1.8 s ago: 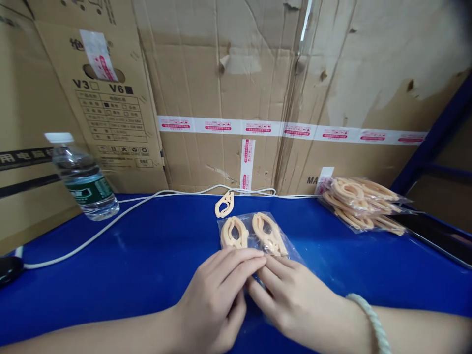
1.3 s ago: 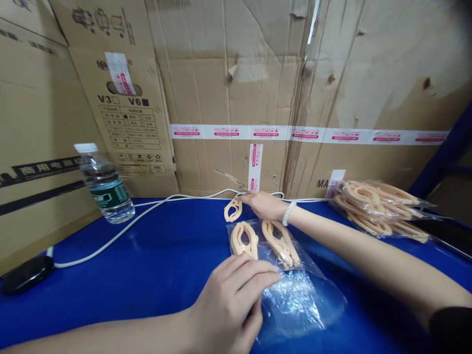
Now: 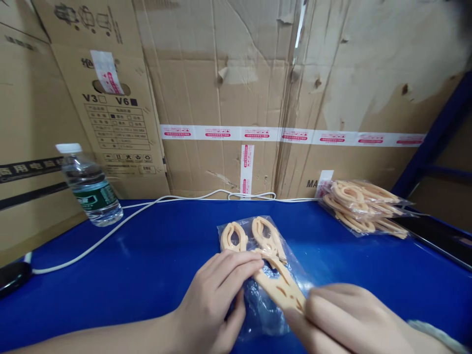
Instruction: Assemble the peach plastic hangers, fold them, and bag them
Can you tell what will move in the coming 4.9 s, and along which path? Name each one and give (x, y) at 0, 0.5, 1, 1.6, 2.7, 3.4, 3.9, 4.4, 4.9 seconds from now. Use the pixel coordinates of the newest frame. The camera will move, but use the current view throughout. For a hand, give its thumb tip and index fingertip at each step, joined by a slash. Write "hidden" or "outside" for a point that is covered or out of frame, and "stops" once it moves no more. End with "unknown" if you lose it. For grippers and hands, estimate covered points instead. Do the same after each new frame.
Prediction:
clear bag of folded peach hangers: (262, 267) (267, 278) (269, 263) (262, 260) (263, 273) (270, 293) (183, 248) (180, 246) (170, 212)
left hand: (237, 287)/(265, 267) (229, 279)/(258, 267) (231, 293)/(237, 306) (225, 269)/(226, 283) (238, 312)/(234, 299) (206, 264)/(214, 277) (173, 206)/(170, 198) (179, 266)/(194, 244) (170, 221)/(177, 210)

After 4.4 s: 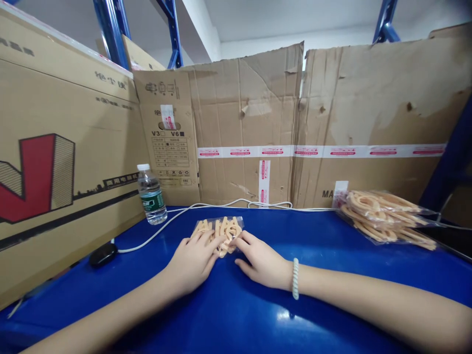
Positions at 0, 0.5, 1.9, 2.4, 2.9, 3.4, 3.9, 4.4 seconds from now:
clear bag of folded peach hangers: (218, 234) (206, 213) stops
clear plastic bag: (383, 205) (383, 205) (387, 204) (375, 201) (329, 207) (253, 207) (276, 253) (270, 254)
bunch of folded peach hangers: hidden hidden hidden hidden hidden (254, 207) (273, 246) (271, 248)
left hand: (215, 253)/(224, 239) (204, 221)/(209, 213) (369, 199)/(365, 202) (348, 193)/(348, 198) (324, 202)/(323, 205) (248, 224)/(245, 214) (247, 238)/(251, 230) (242, 220)/(245, 216)
right hand: (238, 262)/(229, 250) (232, 248)/(225, 233) (400, 202)/(404, 201) (386, 194)/(390, 197) (331, 218)/(339, 221) (302, 251)/(291, 229) (320, 231)/(314, 227) (308, 251)/(298, 255)

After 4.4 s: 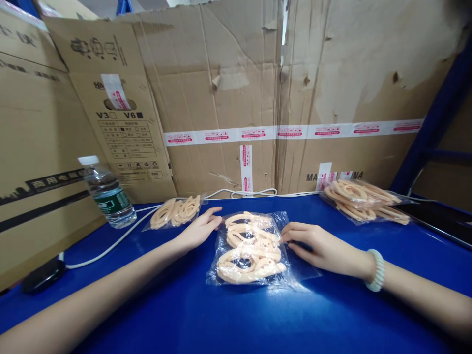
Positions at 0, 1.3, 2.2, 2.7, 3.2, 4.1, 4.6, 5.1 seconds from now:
clear plastic bag: (251, 250) (255, 250) (254, 251) (254, 250) (257, 258) (255, 254) (235, 228) (222, 208)
bunch of folded peach hangers: (252, 243) (256, 242) (256, 247) (256, 248) (259, 248) (264, 250) (282, 228) (276, 228)
peach folding hanger: hidden hidden hidden hidden hidden hidden (231, 247) (216, 229)
left hand: (220, 215)/(223, 210) (230, 226)/(227, 218) (230, 231)/(226, 220) (230, 238)/(227, 223) (239, 245)/(237, 225) (242, 243)/(228, 216) (216, 221)/(210, 201) (200, 205)/(199, 186)
right hand: (290, 243)/(280, 248) (288, 238)/(276, 231) (288, 238)/(274, 227) (283, 267)/(266, 228) unknown

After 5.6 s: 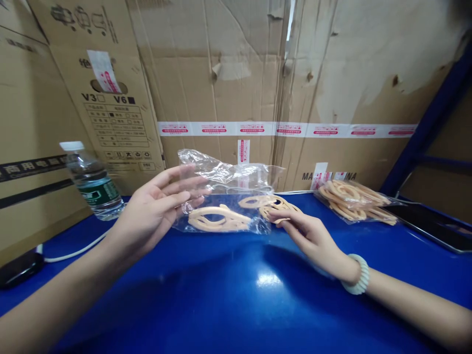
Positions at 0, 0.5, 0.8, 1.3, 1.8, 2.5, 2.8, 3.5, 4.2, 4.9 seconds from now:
clear plastic bag: (227, 194) (230, 201) (182, 186) (170, 198) stops
bunch of folded peach hangers: (273, 207) (273, 207) (273, 207) (266, 203) (255, 198) (249, 197) (249, 200) (251, 195) stops
peach folding hanger: (219, 219) (262, 223) (282, 216) (280, 216) (256, 215) (241, 216) (252, 244) (256, 251) (261, 242) (254, 235)
left hand: (196, 193)/(197, 170) (200, 199)/(199, 182) (155, 177)/(151, 161) (196, 210)/(191, 203) (233, 251)/(245, 241) (232, 246)/(239, 232) (234, 254)/(233, 259) (242, 264)/(253, 249) (249, 251)/(254, 230) (242, 232)/(239, 227)
right hand: (282, 224)/(269, 217) (279, 225)/(277, 231) (287, 216)/(283, 211) (286, 226)/(281, 212) (269, 225)/(256, 211) (267, 207)/(257, 196) (263, 217)/(260, 202) (266, 216)/(262, 206) (273, 238)/(278, 235) (273, 240)/(272, 233)

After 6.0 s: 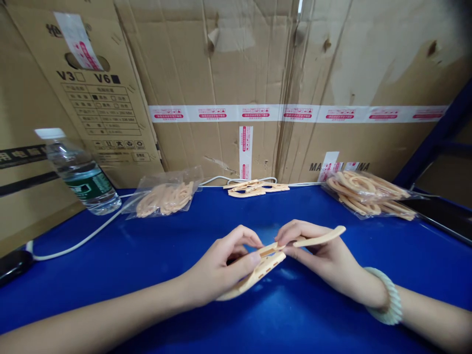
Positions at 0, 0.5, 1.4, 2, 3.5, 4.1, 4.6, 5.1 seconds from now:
peach folding hanger: (258, 264) (253, 298) (239, 271) (235, 249) (243, 243) (241, 239) stops
small hooked peach hanger tip: (317, 238) (335, 303) (323, 204) (281, 214) (281, 214) (281, 212) (292, 202) (308, 204)
curved peach hanger arm: hidden hidden hidden hidden (328, 235) (271, 216) (272, 216) (277, 210)
left hand: (262, 259)/(262, 253) (265, 267)/(259, 285) (260, 239)/(260, 254) (231, 212)/(245, 212) (252, 224)/(246, 244) (247, 222)/(242, 240) stops
right hand: (284, 246)/(282, 250) (297, 278)/(272, 282) (309, 219)/(295, 213) (285, 245)/(267, 227) (285, 268)/(288, 281) (291, 234)/(276, 227) (294, 222)/(285, 217) (288, 230)/(277, 227)

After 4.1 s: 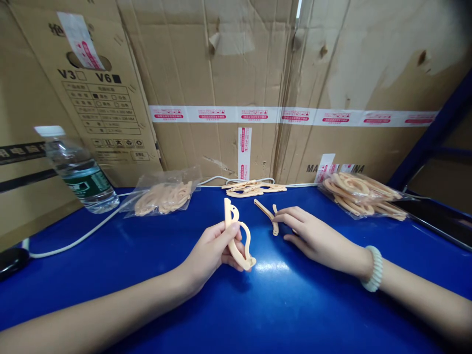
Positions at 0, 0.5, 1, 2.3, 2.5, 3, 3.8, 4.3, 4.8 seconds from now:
peach folding hanger: (237, 237) (238, 237) (238, 237) (240, 239) (240, 241) (250, 241) (244, 238) (245, 263) (230, 289)
small hooked peach hanger tip: (277, 211) (288, 201) (302, 202) stops
curved peach hanger arm: (268, 215) (268, 215) (274, 209) (279, 207) stops
small hooked peach hanger tip: hidden hidden hidden hidden hidden hidden (283, 235) (298, 282) (269, 279)
left hand: (244, 221)/(239, 238) (245, 220)/(239, 240) (245, 220)/(241, 239) (248, 231)/(246, 232) (249, 237)/(249, 231) (253, 242)/(255, 229) (242, 231)/(243, 222) (248, 252)/(255, 244) (250, 256)/(243, 263)
right hand: (287, 233)/(272, 226) (290, 221)/(281, 217) (284, 229)/(273, 226) (287, 224)/(276, 223) (285, 227)/(273, 217) (279, 265)/(249, 252) (289, 222)/(276, 220) (269, 251)/(265, 267) (272, 278)/(280, 294)

